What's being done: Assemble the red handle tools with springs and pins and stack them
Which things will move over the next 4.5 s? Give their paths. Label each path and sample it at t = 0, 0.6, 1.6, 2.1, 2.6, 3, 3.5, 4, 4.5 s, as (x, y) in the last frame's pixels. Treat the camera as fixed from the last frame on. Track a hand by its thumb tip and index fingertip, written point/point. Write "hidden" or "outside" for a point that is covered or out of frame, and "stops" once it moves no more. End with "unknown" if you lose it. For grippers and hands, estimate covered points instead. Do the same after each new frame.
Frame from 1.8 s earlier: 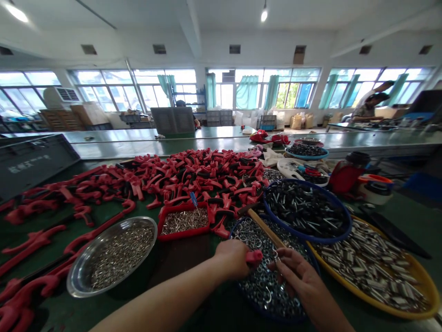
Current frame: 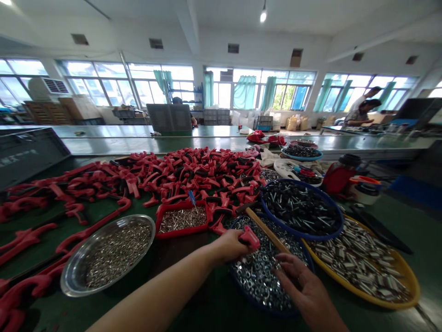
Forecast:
red and black tool handle: (249, 240) (231, 256) (226, 264) (229, 279) (230, 281) (230, 305) (217, 277) (224, 280) (226, 275)
metal coil spring: (278, 267) (252, 261) (247, 261) (239, 262) (235, 268) hidden hidden hidden (244, 273)
left hand: (255, 254)/(253, 250) (246, 255)/(242, 261) (236, 253)/(238, 266) (243, 278)/(239, 283) (243, 287)/(242, 289) (244, 328)/(236, 325) (230, 270)/(229, 277) (234, 266)/(236, 277) (229, 268)/(236, 285)
right hand: (274, 270)/(273, 260) (257, 252)/(255, 251) (252, 257)/(251, 254) (248, 258)/(243, 252) (245, 260)/(237, 262) (241, 277)/(232, 289) (235, 296)/(231, 282) (238, 276)/(235, 281) (238, 269)/(231, 258)

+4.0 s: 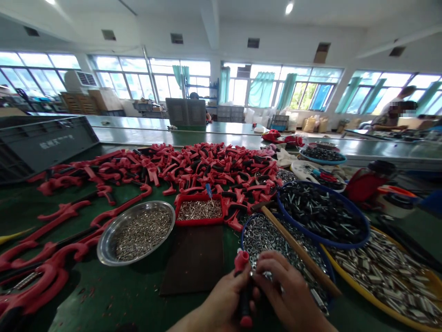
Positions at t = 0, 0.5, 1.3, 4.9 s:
red and black tool handle: (242, 272) (244, 268) (236, 266) (194, 291)
metal coil spring: hidden (265, 269) hidden (197, 260)
left hand: (253, 260)/(254, 272) (247, 262)/(255, 279) (240, 253)/(247, 270) (187, 310)/(206, 303)
right hand: (260, 271)/(256, 274) (259, 264)/(251, 252) (287, 204)/(289, 201) unknown

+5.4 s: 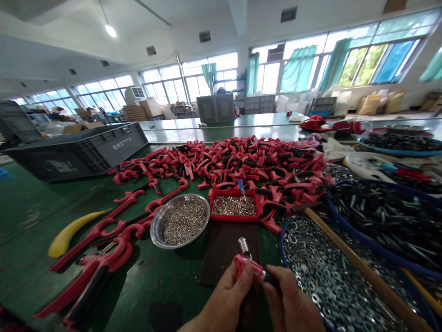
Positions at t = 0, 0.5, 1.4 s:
red and black tool handle: (243, 284) (249, 274) (248, 277)
metal coil spring: (241, 258) (246, 255) (248, 253)
black-capped metal pin: (271, 279) (267, 281) (262, 287)
right hand: (267, 288)/(263, 271) (270, 277)/(267, 298) (264, 293)/(259, 313)

